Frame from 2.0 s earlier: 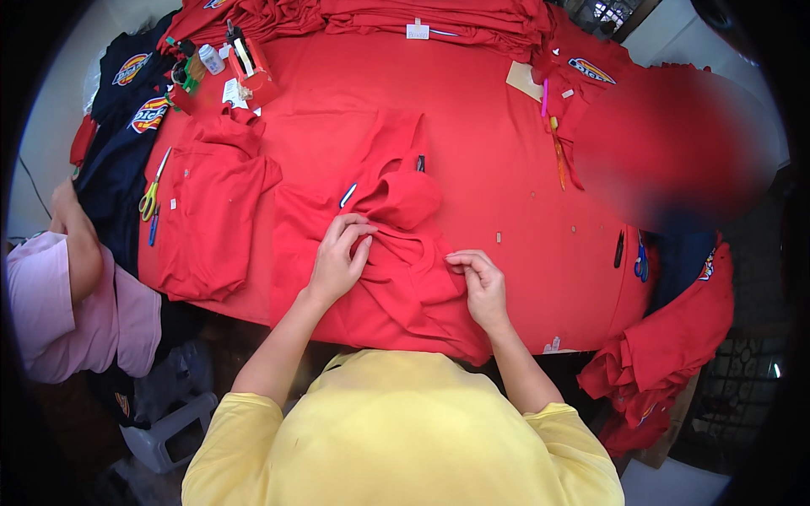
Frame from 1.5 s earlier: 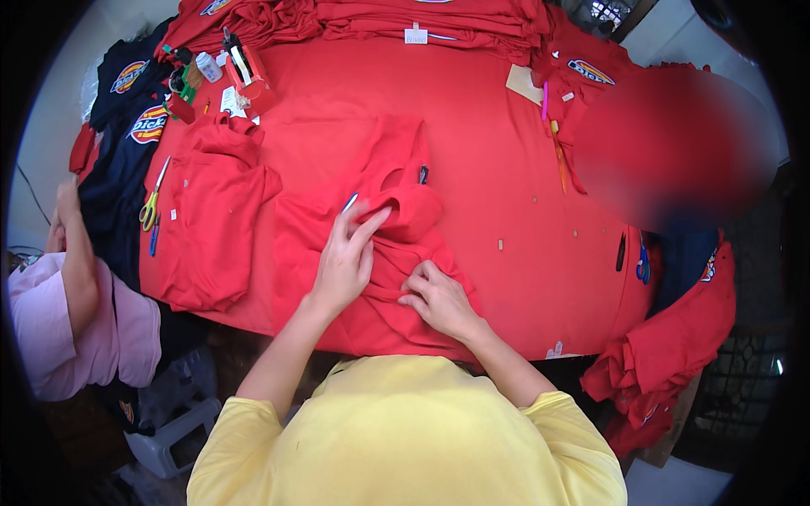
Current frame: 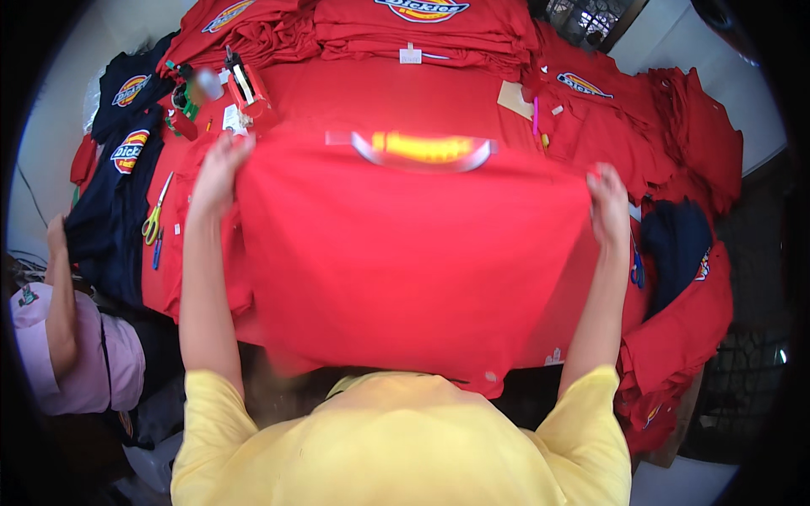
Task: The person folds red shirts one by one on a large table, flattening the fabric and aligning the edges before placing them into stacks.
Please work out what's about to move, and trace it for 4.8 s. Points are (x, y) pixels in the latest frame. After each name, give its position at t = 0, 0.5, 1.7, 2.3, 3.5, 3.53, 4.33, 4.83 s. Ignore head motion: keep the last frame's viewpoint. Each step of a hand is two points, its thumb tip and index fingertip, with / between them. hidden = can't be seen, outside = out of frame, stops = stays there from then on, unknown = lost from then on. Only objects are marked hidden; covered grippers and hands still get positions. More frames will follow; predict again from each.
red Dickies tank top: (405, 247) (400, 195) (443, 242) (459, 231) (461, 228) (462, 228) (457, 220) (416, 231)
left hand: (247, 143)/(240, 137) (290, 292)/(285, 254) (501, 157)/(511, 145) (516, 148)/(512, 135) (516, 204)/(509, 195) (515, 195)/(508, 187) (519, 303)/(534, 256) (484, 366)/(503, 346)
right hand: (587, 179)/(592, 164) (496, 313)/(505, 283) (522, 352)/(524, 346) (530, 351)/(540, 352) (532, 285)/(543, 289) (532, 286)/(542, 290) (543, 347)/(550, 352) (501, 221)/(503, 204)

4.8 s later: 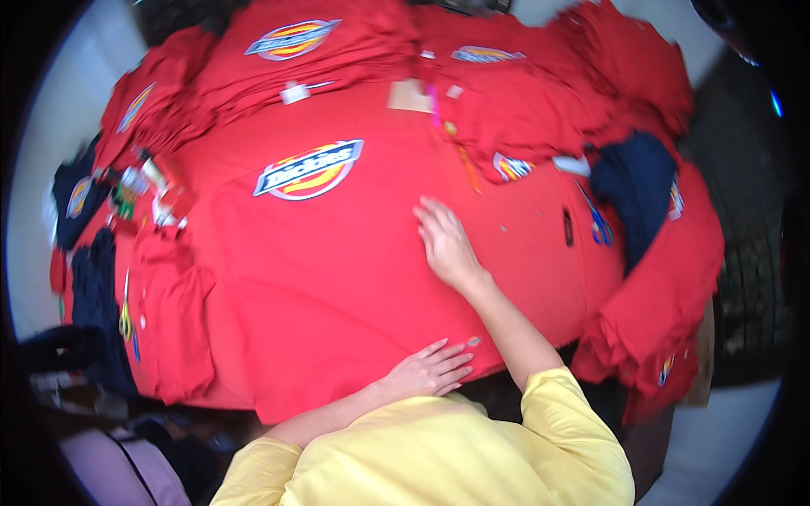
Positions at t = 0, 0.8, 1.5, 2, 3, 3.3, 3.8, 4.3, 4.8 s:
red Dickies tank top: (342, 266) (283, 296) (276, 300) (349, 254) (305, 242) (328, 260) (319, 279) (290, 254) (328, 256)
left hand: (452, 380)/(465, 357) (279, 400)/(272, 402) (272, 405)/(271, 411) (272, 382)/(262, 385) (274, 352)/(253, 330) (298, 420)/(299, 401) (279, 273)/(277, 256) (195, 216)/(196, 203) (258, 380)/(267, 363)
right hand: (426, 230)/(424, 212) (238, 193)/(232, 190) (239, 176)/(241, 166) (505, 298)/(519, 298) (419, 287)/(411, 272) (459, 335)/(457, 334) (403, 261)/(401, 254) (399, 264)/(401, 233) (500, 298)/(480, 287)

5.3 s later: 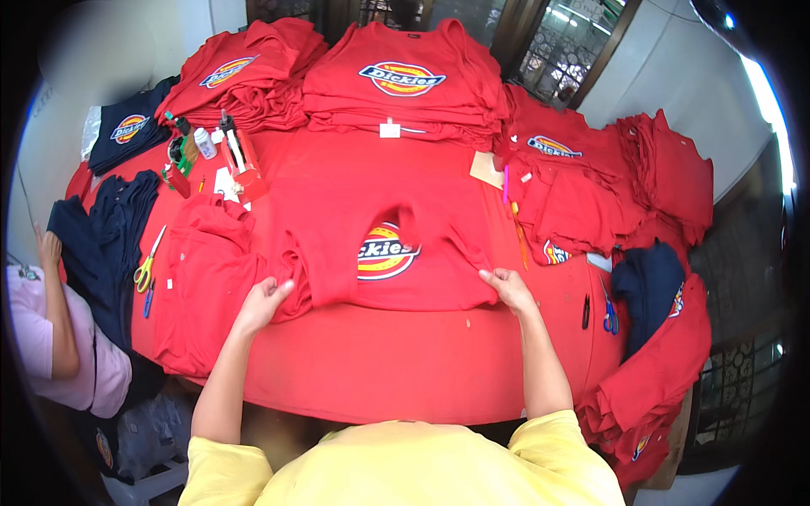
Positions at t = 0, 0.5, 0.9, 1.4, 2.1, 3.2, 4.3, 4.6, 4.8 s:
red Dickies tank top: (392, 259) (373, 191) (385, 269) (403, 106) (578, 208) (677, 182) stops
red Dickies tank top: (661, 364) (661, 364) (661, 364) (661, 364) (661, 364) (664, 361) (371, 394) (370, 396) (334, 451)
left hand: (287, 287)/(280, 286) (218, 173)/(212, 151) (213, 209)/(216, 211) (200, 224)/(207, 214) (468, 29)/(468, 31) (420, 334)/(424, 315) (319, 394)/(320, 374) (389, 424)/(397, 405) (323, 459)/(324, 451)
right hand: (482, 276)/(484, 276) (542, 166)/(538, 150) (544, 211)/(530, 212) (564, 270)/(559, 263) (713, 194)/(708, 187) (687, 366)/(686, 369) (423, 419)/(429, 400) (385, 461)/(379, 455) (400, 458)/(394, 452)

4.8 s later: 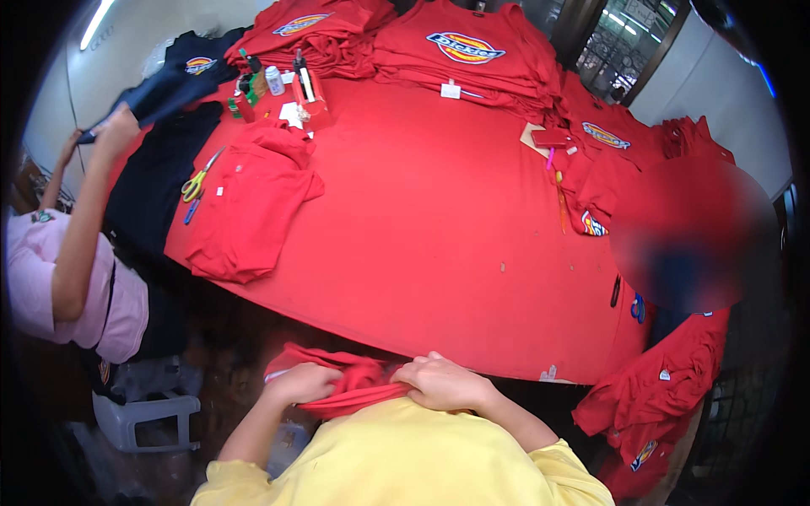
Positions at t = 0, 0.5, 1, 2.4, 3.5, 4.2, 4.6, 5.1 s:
red Dickies tank top: (344, 382) (345, 356) (378, 366) (422, 359) (432, 268) (440, 261) (434, 259) (429, 266)
left hand: (331, 384)/(334, 378) (323, 395)/(330, 389) (295, 358)/(290, 345) (290, 328)/(303, 324) (363, 164)/(372, 176) (393, 187)/(394, 197) (364, 151)/(381, 163) (379, 169)/(368, 155)
right hand: (412, 391)/(407, 384) (426, 297)/(435, 290) (487, 355)/(439, 345) (577, 344)/(558, 335) (540, 201)/(519, 200) (527, 204)/(514, 203) (530, 201)/(513, 198) (510, 202)/(518, 199)

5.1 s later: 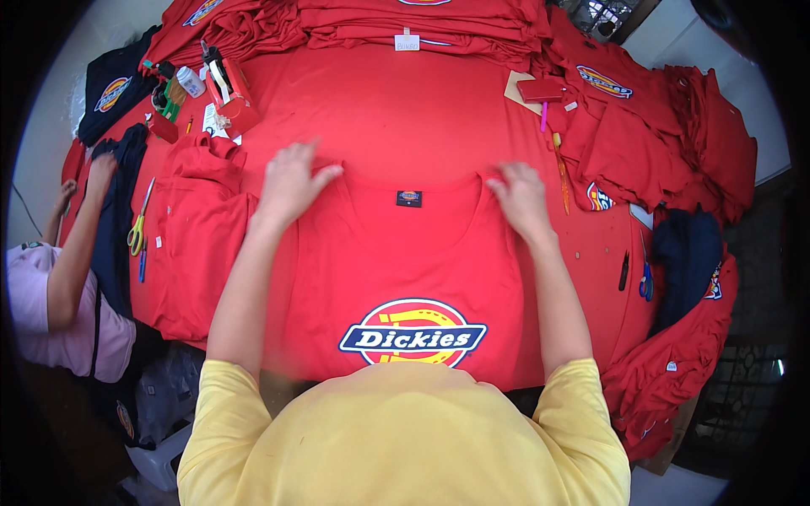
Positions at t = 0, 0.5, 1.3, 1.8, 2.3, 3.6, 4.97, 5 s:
red Dickies tank top: (408, 285) (409, 289) (413, 278) (409, 283) (403, 292) (415, 310) (392, 243) (396, 249)
left hand: (325, 168)/(309, 152) (335, 162)/(327, 157) (342, 158)/(336, 153) (285, 183)/(279, 180) (320, 337)/(313, 336) (327, 353)/(316, 346) (248, 323)/(243, 313) (239, 329)/(236, 317)
right hand: (499, 180)/(507, 173) (484, 168)/(495, 172) (499, 157)/(509, 160) (517, 182)/(531, 182) (499, 310)/(514, 319) (514, 332)/(509, 312) (524, 269)/(528, 261) (537, 286)/(539, 277)

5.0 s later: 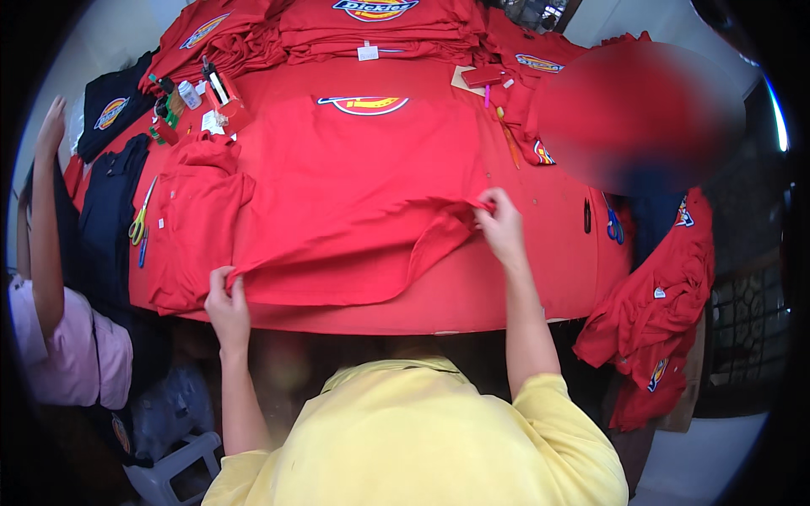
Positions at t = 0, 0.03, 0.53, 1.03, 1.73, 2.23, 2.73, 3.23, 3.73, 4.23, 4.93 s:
red Dickies tank top: (361, 196) (363, 198) (369, 210) (367, 225) (330, 225) (316, 212) (381, 218) (414, 222) (427, 221) (404, 218) (394, 169)
left hand: (238, 285)/(234, 275) (231, 292)/(228, 280) (239, 321)/(248, 288) (288, 340)/(275, 328) (286, 339)/(282, 346) (277, 320)/(272, 309) (307, 264)/(285, 236) (468, 137)/(464, 127) (459, 122)/(457, 118) (327, 216)/(293, 186) (246, 120)/(252, 102)
right hand: (483, 215)/(485, 208) (497, 226)/(498, 218) (531, 279)/(531, 266) (509, 256)/(505, 244) (273, 129)/(278, 127) (280, 141)/(272, 127) (493, 271)/(507, 252) (501, 311)/(509, 304) (507, 328)/(516, 332) (512, 321)/(518, 325) (538, 81)/(519, 74)

